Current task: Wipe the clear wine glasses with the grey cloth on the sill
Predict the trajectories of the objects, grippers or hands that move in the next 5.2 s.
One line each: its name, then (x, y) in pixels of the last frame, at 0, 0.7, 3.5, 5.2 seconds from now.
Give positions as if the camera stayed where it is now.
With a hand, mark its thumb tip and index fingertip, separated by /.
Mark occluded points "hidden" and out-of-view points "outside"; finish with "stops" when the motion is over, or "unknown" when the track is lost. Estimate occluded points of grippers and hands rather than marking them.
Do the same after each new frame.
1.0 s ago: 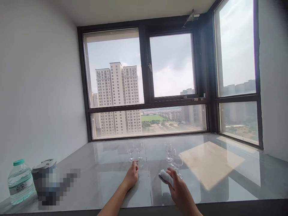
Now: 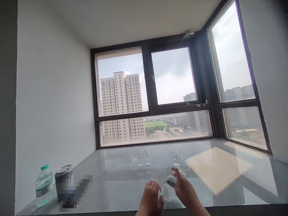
grey cloth: (172, 181) hidden hidden (200, 193)
clear wine glass: (165, 192) (174, 192) (169, 157) (169, 157)
clear wine glass: (147, 157) (147, 157) (176, 180) (168, 170)
left hand: (161, 200)/(161, 191) (168, 197)/(170, 193) (175, 183)/(175, 185) (170, 176)/(171, 178)

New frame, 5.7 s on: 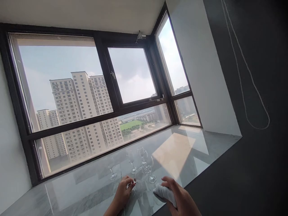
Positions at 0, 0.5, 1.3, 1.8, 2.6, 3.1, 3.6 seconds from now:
grey cloth: (165, 194) (165, 194) hidden hidden (169, 194) (170, 197) (169, 197)
clear wine glass: (138, 178) (130, 179) (132, 181) (135, 175) (134, 171) stops
left hand: (136, 181)/(135, 187) (131, 180)/(134, 183) (134, 182)/(133, 182) (134, 186)/(137, 185) (133, 186)/(137, 179) (108, 175)/(104, 173) (112, 172)/(114, 170)

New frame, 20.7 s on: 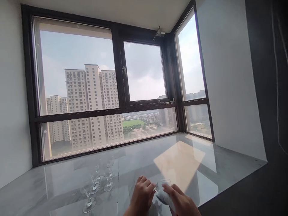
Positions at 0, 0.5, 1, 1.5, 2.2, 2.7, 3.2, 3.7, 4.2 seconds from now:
grey cloth: hidden (169, 165) (160, 172) (169, 173) (173, 174) (171, 176) (183, 195) (167, 193) (167, 188)
clear wine glass: (161, 188) (158, 175) (155, 175) (158, 176) (153, 178) (152, 168) (152, 163) stops
left hand: (153, 189)/(156, 188) (152, 183)/(153, 184) (148, 182)/(148, 187) (150, 184)/(152, 183) (149, 182)/(149, 185) (150, 174)/(150, 177) (134, 174)/(135, 174) (112, 175)/(101, 173) (110, 177)/(100, 175)

